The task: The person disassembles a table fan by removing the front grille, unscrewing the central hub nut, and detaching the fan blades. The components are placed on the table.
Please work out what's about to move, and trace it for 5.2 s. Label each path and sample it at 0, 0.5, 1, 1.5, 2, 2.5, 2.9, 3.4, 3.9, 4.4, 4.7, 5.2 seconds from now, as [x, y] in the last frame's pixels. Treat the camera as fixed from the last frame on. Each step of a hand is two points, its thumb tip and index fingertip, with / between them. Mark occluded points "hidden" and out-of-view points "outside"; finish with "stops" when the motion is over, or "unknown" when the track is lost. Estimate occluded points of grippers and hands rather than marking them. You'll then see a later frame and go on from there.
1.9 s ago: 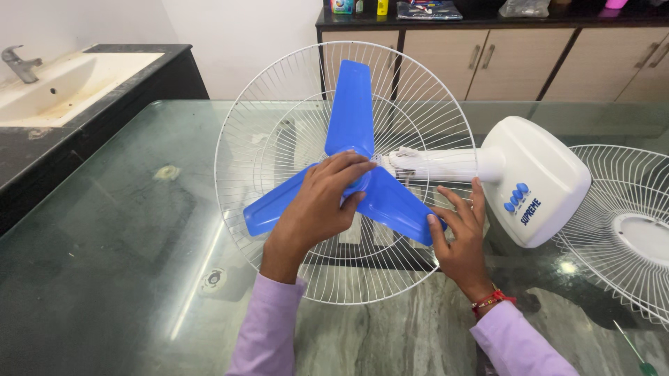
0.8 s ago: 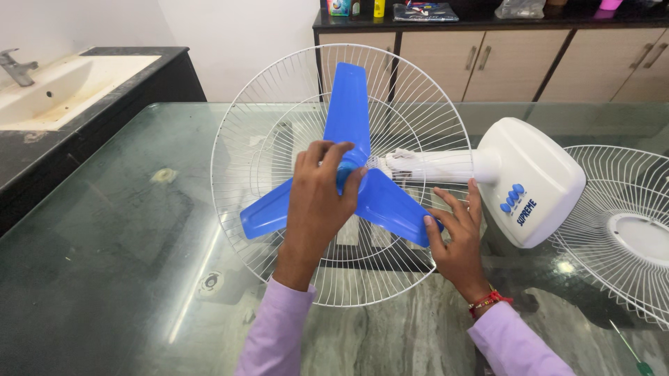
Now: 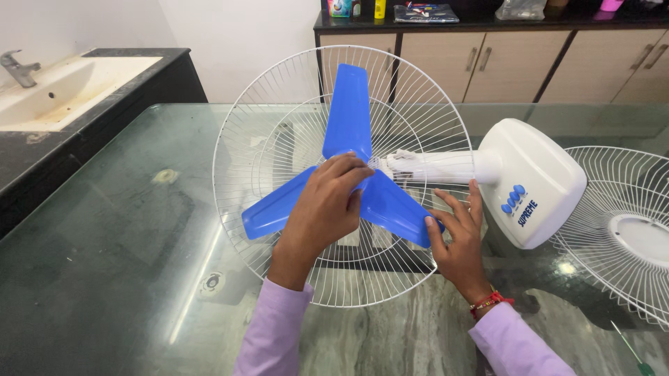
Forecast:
left hand: [361, 190]/[370, 173] [358, 182]/[343, 172] [356, 188]/[359, 159] [356, 185]/[351, 166] [361, 171]/[346, 151] [353, 186]/[354, 168] [352, 186]/[361, 157] [354, 185]/[348, 165] [363, 181]/[356, 159] [347, 188]/[360, 168] [361, 191]/[373, 169] [362, 183]/[355, 166]

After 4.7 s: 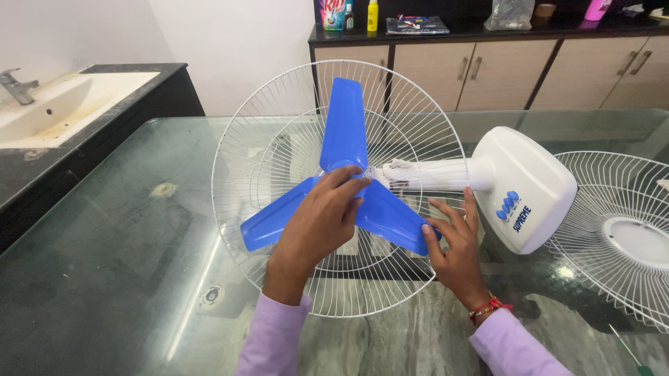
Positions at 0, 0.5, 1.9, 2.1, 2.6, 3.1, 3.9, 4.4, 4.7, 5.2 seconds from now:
small blue hub nut: [344, 185] [343, 184] [340, 170] [328, 155] [349, 166] [383, 185] [384, 210] [353, 230] [301, 228] [175, 241]
left hand: [356, 201]/[367, 180] [357, 193]/[350, 177] [349, 175]/[342, 154] [340, 166]/[326, 138] [330, 165]/[341, 144] [368, 186]/[376, 161] [373, 218]/[376, 200] [356, 238]/[343, 217] [310, 235]/[288, 215] [190, 241]/[165, 232]

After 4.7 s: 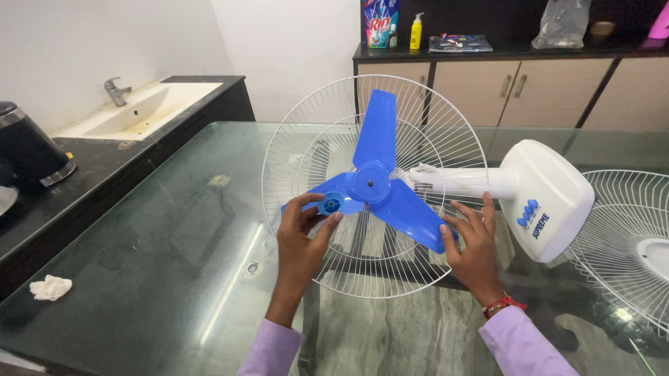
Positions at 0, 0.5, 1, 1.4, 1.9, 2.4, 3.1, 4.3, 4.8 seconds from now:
small blue hub nut: [331, 205] [229, 215] [216, 233] [218, 225] [228, 217] stops
left hand: [338, 215]/[321, 197] [240, 218]/[221, 209] [221, 238]/[202, 225] [223, 228]/[198, 216] [233, 220]/[208, 207] [233, 231]/[217, 218] [273, 194]/[268, 185] [301, 182]/[264, 168] [364, 175]/[347, 158]
right hand: [444, 228]/[443, 220] [444, 227]/[444, 218] [444, 227]/[443, 218] [442, 227]/[442, 219] [442, 227]/[442, 219] [442, 226]/[442, 218] [451, 223]/[446, 215] [463, 222]/[458, 212] [427, 233]/[430, 214]

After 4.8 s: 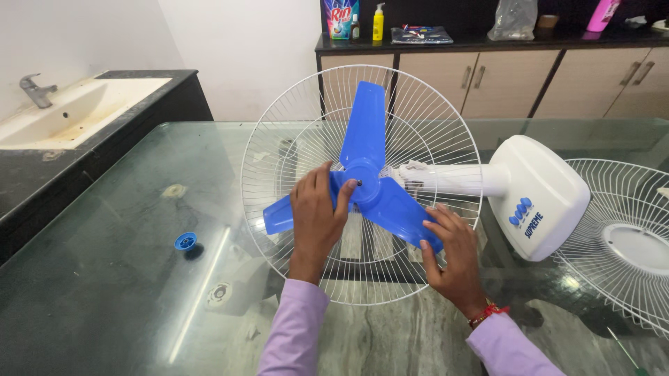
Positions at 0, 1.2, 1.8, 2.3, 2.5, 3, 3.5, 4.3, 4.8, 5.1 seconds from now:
left hand: [351, 181]/[330, 162] [361, 226]/[332, 163] [356, 220]/[338, 167] [353, 216]/[335, 165] [351, 212]/[334, 166] [370, 200]/[339, 157] [359, 182]/[349, 160] [350, 179]/[329, 156] [362, 181]/[345, 162] [361, 178]/[346, 158]
right hand: [424, 242]/[426, 222] [384, 214]/[413, 160] [373, 228]/[398, 176] [372, 226]/[398, 176] [370, 226]/[397, 176] [360, 230]/[397, 184] [363, 226]/[397, 190] [384, 215]/[397, 186] [386, 210]/[399, 181] [396, 201]/[396, 197]

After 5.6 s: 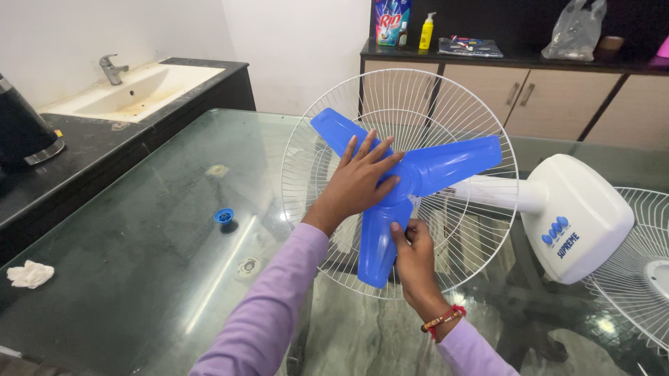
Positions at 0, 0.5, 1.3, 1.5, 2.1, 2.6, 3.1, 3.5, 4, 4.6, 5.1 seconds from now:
blue three-blade fan propeller: [396, 180] [395, 181] [393, 181] [394, 180] [396, 180] [400, 180] [397, 178] [396, 178] [405, 184] [458, 182] [468, 178]
left hand: [398, 180]/[403, 151] [397, 180]/[365, 172] [392, 184]/[374, 155] [397, 192]/[375, 141] [379, 192]/[347, 172] [379, 186]/[376, 176] [376, 176]/[376, 167] [373, 170]/[379, 165] [384, 173]/[381, 157] [369, 199]/[338, 159] [432, 221]/[396, 184]
right hand: [394, 222]/[394, 224] [393, 230]/[390, 227] [417, 192]/[422, 186] [410, 202]/[408, 200] [396, 208]/[394, 208] [389, 212]/[386, 208] [435, 190]/[450, 165] [427, 206]/[434, 192] [437, 213]/[444, 197] [481, 221]/[487, 209] [458, 232]/[459, 220]

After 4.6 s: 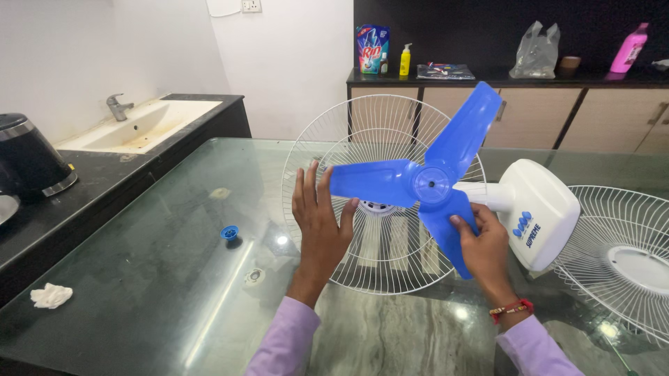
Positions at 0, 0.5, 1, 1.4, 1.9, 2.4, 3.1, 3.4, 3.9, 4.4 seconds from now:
blue three-blade fan propeller: [432, 185] [437, 180] [414, 188] [405, 191] [378, 200] [381, 207] [381, 212] [381, 194] [353, 167] [302, 157]
left hand: [356, 201]/[328, 169] [409, 215]/[378, 188] [440, 224]/[378, 186] [422, 222]/[368, 184] [379, 235]/[345, 181] [367, 240]/[360, 176] [370, 241]/[359, 187] [370, 210]/[359, 187] [328, 170]/[352, 177] [271, 175]/[316, 177]
right hand: [453, 216]/[458, 206] [435, 228]/[436, 218] [404, 246]/[414, 219] [407, 248]/[405, 235] [435, 224]/[466, 177] [433, 247]/[434, 235] [434, 251]/[429, 245] [497, 207]/[454, 211] [493, 216]/[459, 219] [451, 248]/[449, 238]

